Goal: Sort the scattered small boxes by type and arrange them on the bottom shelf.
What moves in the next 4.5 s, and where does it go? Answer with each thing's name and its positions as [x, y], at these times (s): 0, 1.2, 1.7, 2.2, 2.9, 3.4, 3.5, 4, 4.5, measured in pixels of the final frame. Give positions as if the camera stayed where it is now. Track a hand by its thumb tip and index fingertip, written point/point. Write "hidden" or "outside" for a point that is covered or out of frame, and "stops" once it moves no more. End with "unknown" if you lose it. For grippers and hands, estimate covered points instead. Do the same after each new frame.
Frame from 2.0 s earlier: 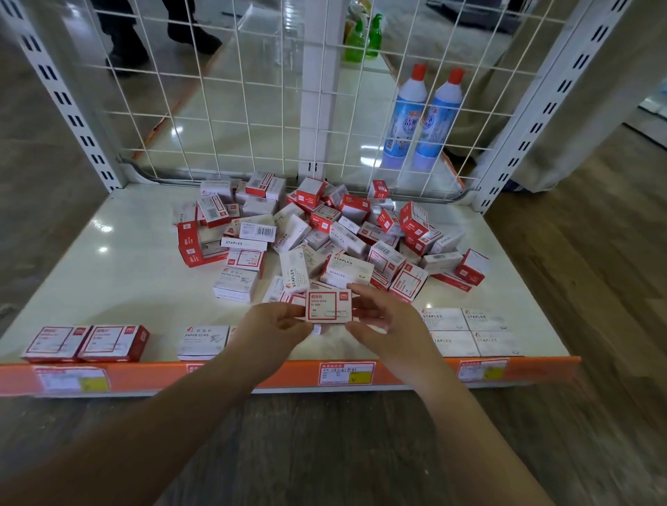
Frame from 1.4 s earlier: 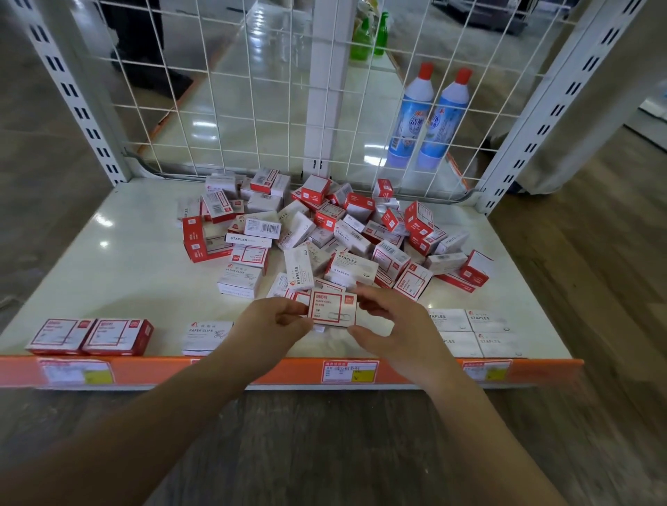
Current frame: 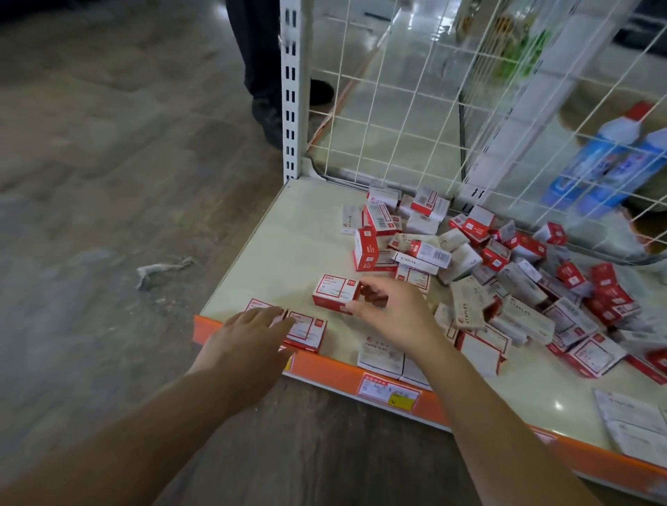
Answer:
red and white small box: [337, 292] [274, 290] stops
red and white small box: [365, 248] [365, 248] [365, 248] [365, 248] [365, 248] [370, 258] [373, 263] [383, 300] [391, 325]
left hand: [300, 334]/[304, 296] [292, 324]/[303, 299] [291, 324]/[303, 301] [296, 319]/[304, 303] [330, 296]/[334, 278] [332, 290]/[332, 273] [334, 287]/[332, 269] [371, 301]/[364, 289] [385, 325]/[380, 317]
right hand: [345, 298]/[347, 273] [285, 289]/[280, 272] [288, 287]/[281, 272] [307, 280]/[301, 266] [355, 249]/[375, 237] [380, 256]/[379, 248] [387, 261]/[384, 248] [406, 295]/[392, 283] [403, 320]/[392, 293]

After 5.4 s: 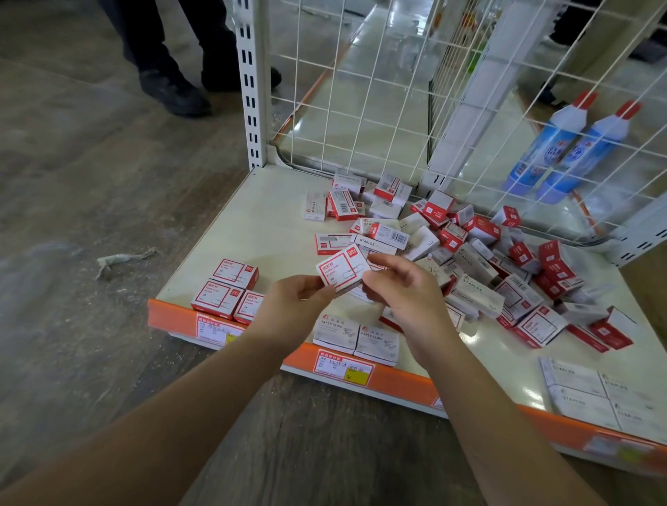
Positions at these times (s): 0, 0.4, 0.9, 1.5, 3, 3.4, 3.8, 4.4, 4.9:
red and white small box: [344, 268] [342, 283] [340, 295] [322, 288] [274, 279] [270, 283] stops
white paper clips box: [349, 275] [349, 275] [349, 275] [349, 275] [349, 275] [349, 275] [349, 275] [359, 280] [361, 282]
left hand: [333, 280]/[330, 273] [320, 279]/[320, 268] [320, 298]/[322, 273] [270, 285]/[272, 265] [254, 287]/[246, 259] [255, 287]/[245, 258] [255, 282]/[249, 254] [334, 298]/[338, 279] [348, 311]/[347, 298]
right hand: [363, 268]/[366, 249] [349, 301]/[352, 262] [345, 314]/[354, 285] [324, 303]/[334, 281] [278, 275]/[276, 259] [277, 276]/[272, 263] [294, 270]/[290, 254] [369, 282]/[368, 265] [364, 291]/[368, 279]

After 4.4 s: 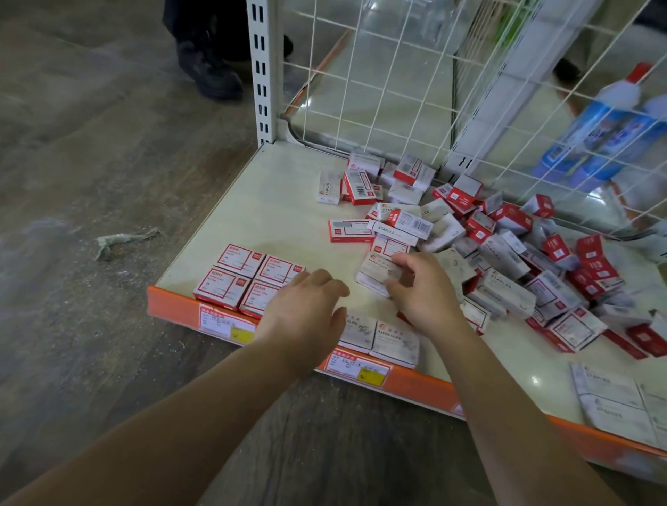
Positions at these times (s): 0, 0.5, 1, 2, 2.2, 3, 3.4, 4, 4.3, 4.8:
white paper clips box: [378, 273] [378, 276] [404, 272] [397, 299] [397, 303] [382, 291] [366, 285] [359, 293] [356, 295] [360, 300]
left hand: [350, 293]/[355, 271] [366, 308]/[363, 291] [354, 293]/[351, 274] [376, 298]/[377, 278] [380, 303]/[378, 283] [351, 317]/[347, 289] [352, 313]/[346, 294] [345, 312]/[342, 282] [345, 315]/[341, 280] [346, 314]/[344, 285]
right hand: [388, 275]/[387, 255] [382, 285]/[387, 271] [409, 288]/[420, 263] [413, 319]/[418, 282] [411, 327]/[412, 284] [399, 304]/[390, 275] [376, 294]/[376, 268] [371, 296]/[366, 272] [370, 298]/[363, 275] [382, 291]/[372, 272]

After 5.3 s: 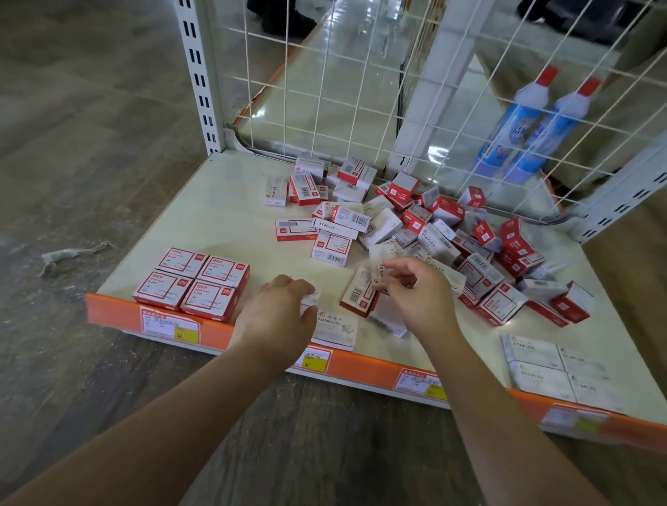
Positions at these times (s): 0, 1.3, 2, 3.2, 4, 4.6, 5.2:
white staples box: [382, 263] [379, 257] [347, 292] [354, 287] [340, 273] [357, 294] [382, 299]
left hand: [316, 296]/[314, 273] [324, 292]/[324, 260] [320, 279]/[319, 269] [341, 265]/[341, 252] [308, 264]/[313, 260] [326, 303]/[327, 287] [343, 302]/[337, 279]
right hand: [390, 277]/[380, 262] [397, 262]/[396, 245] [368, 273]/[351, 262] [366, 274]/[359, 263] [358, 292]/[361, 254] [363, 306]/[375, 277] [384, 310]/[390, 284]

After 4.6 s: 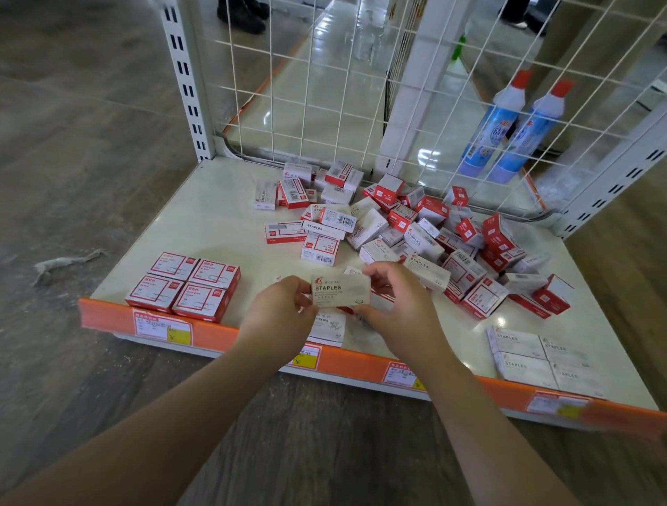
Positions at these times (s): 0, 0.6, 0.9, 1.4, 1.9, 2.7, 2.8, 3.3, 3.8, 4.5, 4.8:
white staples box: [341, 290] [364, 293] [405, 302] [476, 338] [535, 339] [532, 317] [532, 316] [516, 308] [519, 316] stops
left hand: [314, 300]/[314, 286] [330, 299]/[325, 277] [351, 311]/[350, 286] [411, 331]/[411, 309] [487, 349]/[489, 325] [512, 343]/[515, 318] [507, 344]/[510, 318] [504, 340]/[509, 314] [512, 332]/[511, 306] stops
right hand: [349, 302]/[360, 274] [369, 305]/[375, 280] [411, 317]/[416, 289] [481, 348]/[489, 322] [544, 348]/[551, 322] [536, 322]/[535, 302] [536, 321]/[536, 302] [517, 312]/[517, 297] [536, 318]/[530, 297] [540, 311]/[526, 299] [534, 313]/[526, 300]

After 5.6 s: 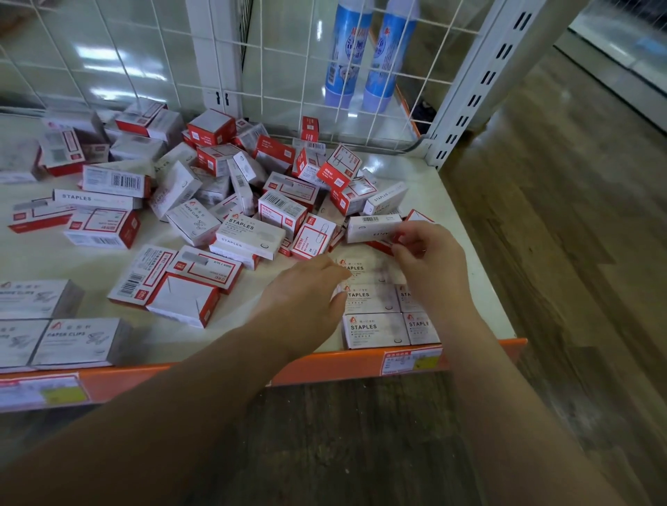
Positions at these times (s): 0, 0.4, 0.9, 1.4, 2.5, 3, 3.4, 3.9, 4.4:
white staples box: [374, 227] [372, 227] [367, 234] [339, 278] [306, 285] [304, 275] [299, 270] [305, 282] [325, 288]
left hand: [351, 281]/[358, 256] [341, 271]/[346, 248] [324, 276]/[327, 255] [307, 271]/[311, 236] [288, 262]/[294, 237] [281, 240]/[284, 246] [264, 257]/[269, 255] [285, 295]/[277, 280] [303, 294]/[301, 277]
right hand: [397, 240]/[390, 221] [393, 226]/[390, 207] [375, 235]/[389, 231] [354, 277]/[371, 267] [321, 277]/[316, 267] [301, 300]/[316, 261] [311, 295]/[322, 254] [334, 290]/[325, 248] [351, 297]/[339, 267]

